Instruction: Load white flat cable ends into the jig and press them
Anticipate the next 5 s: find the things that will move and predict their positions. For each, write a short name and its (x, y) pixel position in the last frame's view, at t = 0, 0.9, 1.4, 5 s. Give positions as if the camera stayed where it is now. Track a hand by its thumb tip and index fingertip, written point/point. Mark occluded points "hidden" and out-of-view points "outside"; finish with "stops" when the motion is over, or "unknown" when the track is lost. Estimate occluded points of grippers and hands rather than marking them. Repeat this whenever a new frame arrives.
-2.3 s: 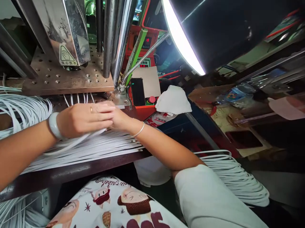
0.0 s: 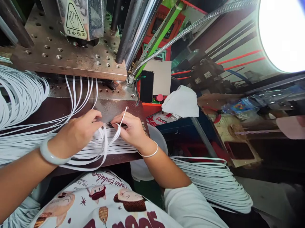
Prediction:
bunch of white flat cables: (103, 142) (103, 146) (98, 148) (95, 150)
bunch of white flat cables: (79, 98) (79, 98) (79, 98) (41, 98)
slotted metal jig bar: (108, 125) (109, 125) (101, 125) (104, 124)
left hand: (96, 124)/(103, 125) (98, 127)/(102, 131) (82, 117)/(83, 119) (43, 75)/(56, 82)
right hand: (114, 123)/(112, 127) (120, 122)/(116, 125) (118, 124)/(113, 128) (168, 119)/(168, 132)

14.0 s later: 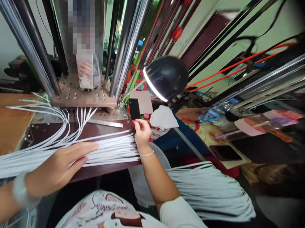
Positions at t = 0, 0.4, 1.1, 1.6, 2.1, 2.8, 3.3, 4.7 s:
bunch of white flat cables: (98, 138) (98, 138) (104, 135) (84, 136) (75, 118) (92, 140) (98, 152) (102, 150)
slotted metal jig bar: (106, 123) (106, 123) (106, 123) (107, 124) (95, 132) hidden hidden (107, 138)
left hand: (88, 162)/(99, 149) (101, 142)/(99, 137) (115, 139)/(104, 141) (107, 126)/(104, 123) (98, 110)/(98, 110) (99, 128)/(100, 131) (101, 132)/(104, 135) (94, 129)/(100, 130)
right hand: (136, 123)/(134, 122) (147, 122)/(145, 121) (146, 122)/(144, 121) (118, 130)/(114, 132) (105, 132)/(102, 130) (108, 131)/(106, 133) (109, 138)/(107, 142) (118, 133)/(115, 136)

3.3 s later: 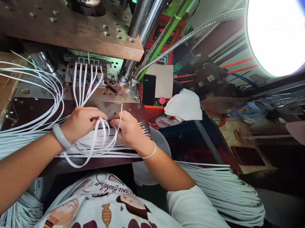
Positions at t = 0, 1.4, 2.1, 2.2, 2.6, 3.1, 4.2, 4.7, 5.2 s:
bunch of white flat cables: (83, 92) (83, 92) (83, 92) (83, 92) (83, 92) (83, 92) (83, 92) (83, 92) (76, 94)
bunch of white flat cables: (98, 136) (102, 138) (105, 141) (104, 141) (98, 142) (93, 143) (102, 145) stops
slotted metal jig bar: (86, 68) (86, 68) (86, 68) (86, 68) (86, 68) (86, 68) (86, 68) (86, 68) (90, 75)
slotted metal jig bar: hidden (111, 123) (110, 123) (110, 123) (106, 123) (105, 121) (104, 122) (105, 124) (105, 124)
left hand: (102, 117)/(106, 120) (93, 112)/(101, 113) (98, 119)/(105, 123) (98, 120)/(105, 124) (97, 124)/(102, 124) (89, 116)/(90, 116) (84, 119)/(92, 115) (48, 92)/(45, 89) unknown
right hand: (112, 124)/(109, 128) (125, 121)/(120, 125) (123, 122)/(119, 125) (122, 123)/(118, 124) (120, 121)/(118, 124) (136, 121)/(127, 118) (129, 123)/(122, 126) (130, 110)/(126, 107) unknown

